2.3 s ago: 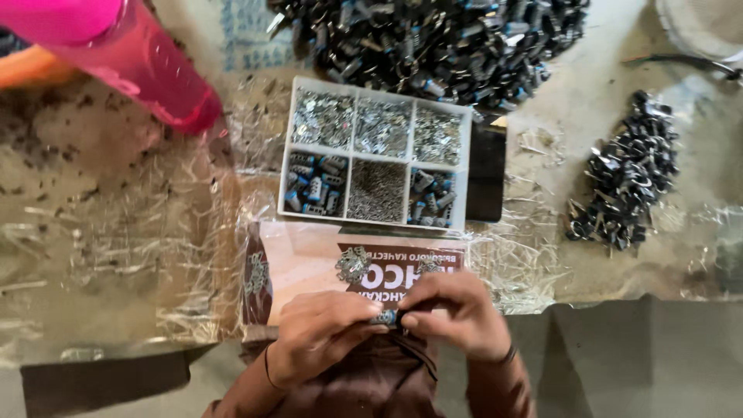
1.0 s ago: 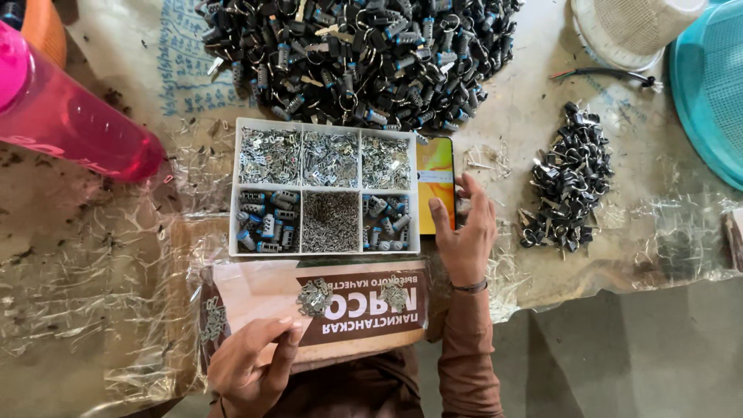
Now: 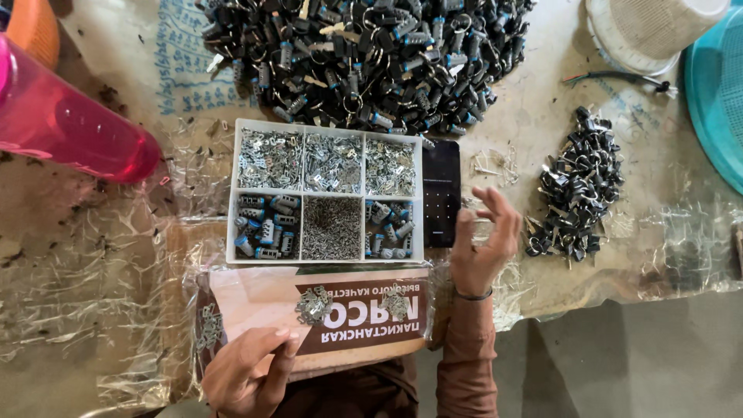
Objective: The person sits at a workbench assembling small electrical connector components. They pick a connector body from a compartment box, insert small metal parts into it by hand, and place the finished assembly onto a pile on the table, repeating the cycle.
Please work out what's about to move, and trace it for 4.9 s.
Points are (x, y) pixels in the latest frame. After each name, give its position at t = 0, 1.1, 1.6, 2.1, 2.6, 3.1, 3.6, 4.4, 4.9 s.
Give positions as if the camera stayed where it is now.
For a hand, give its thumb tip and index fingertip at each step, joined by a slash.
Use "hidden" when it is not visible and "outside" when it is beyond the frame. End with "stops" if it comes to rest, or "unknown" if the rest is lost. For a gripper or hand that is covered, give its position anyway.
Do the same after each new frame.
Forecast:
right hand: (466, 207)/(489, 188) (467, 212)/(465, 191) (471, 212)/(471, 193) (453, 243)/(484, 216) (475, 215)/(477, 208) (479, 211)/(480, 208) (464, 218)/(479, 199) (473, 203)/(464, 186) (475, 204)/(463, 184)

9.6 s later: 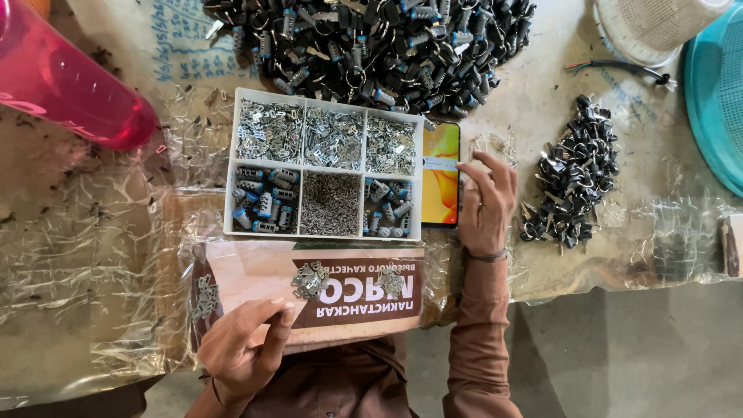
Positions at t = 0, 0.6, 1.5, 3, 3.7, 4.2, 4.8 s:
black-headed key: hidden hidden (503, 267) hidden hidden (477, 255) (477, 255)
left hand: (289, 308)/(275, 300) (284, 313)/(269, 303) (283, 306)/(269, 299) (289, 309)/(275, 299) (285, 310)/(271, 300) (289, 308)/(275, 300) (336, 243)/(333, 211)
right hand: (475, 181)/(462, 166) (532, 239)/(551, 230) (491, 256)/(500, 252) (473, 235)/(477, 220) (499, 210)/(499, 183) (486, 265)/(497, 253) (374, 202)/(386, 185)

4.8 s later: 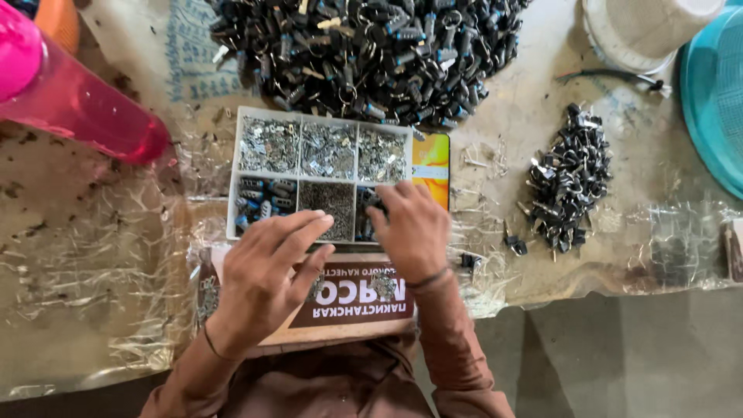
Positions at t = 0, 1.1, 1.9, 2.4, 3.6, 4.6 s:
grey and blue lock cylinder: hidden (314, 223) (327, 235) (348, 255) (319, 235) (322, 214)
left hand: (328, 248)/(324, 219) (336, 240)/(311, 198) (334, 245)/(320, 215) (343, 271)/(345, 237) (336, 253)/(316, 218) (326, 230)/(305, 200)
right hand: (370, 210)/(380, 193) (458, 198)/(453, 191) (336, 234)/(344, 226) (359, 258)/(364, 250) (458, 199)/(454, 190) (330, 202)/(329, 189)

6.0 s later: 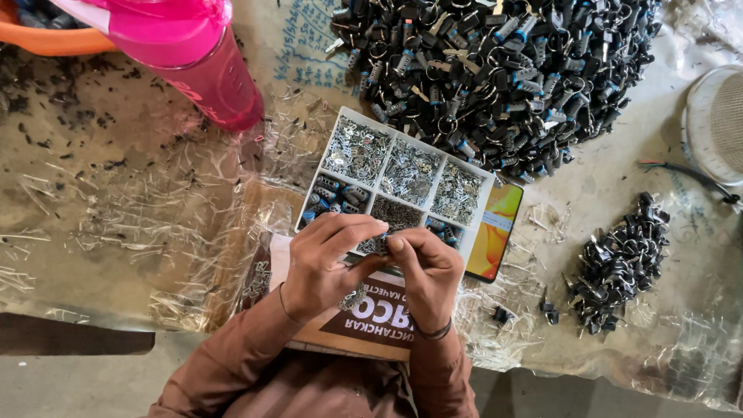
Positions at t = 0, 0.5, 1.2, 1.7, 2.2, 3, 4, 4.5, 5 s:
left hand: (389, 255)/(379, 226) (389, 263)/(382, 231) (392, 265)/(380, 230) (389, 262)/(387, 232) (382, 244)/(381, 207) (380, 250)/(384, 220) (385, 260)/(397, 235) (384, 250)/(377, 218) (383, 249)/(388, 222)
right hand: (396, 240)/(392, 243) (409, 250)/(415, 239) (523, 248)/(519, 243) (387, 254)/(397, 243) (394, 221)/(399, 213) (396, 248)/(397, 244) (401, 261)/(405, 251) (404, 218)/(413, 214) (396, 245)/(399, 237)

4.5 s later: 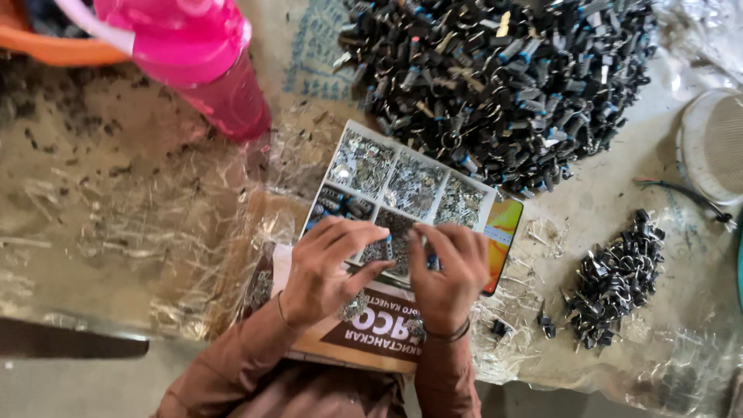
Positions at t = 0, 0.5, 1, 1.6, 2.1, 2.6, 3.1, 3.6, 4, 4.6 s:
right hand: (407, 231)/(416, 227) (399, 257)/(402, 249) (405, 256)/(408, 253) (408, 246)/(413, 239) (405, 252)/(402, 254) (404, 236)/(413, 229) (411, 251)/(409, 252) (404, 258)/(407, 252) (403, 237)/(412, 231) (400, 256)/(401, 251)

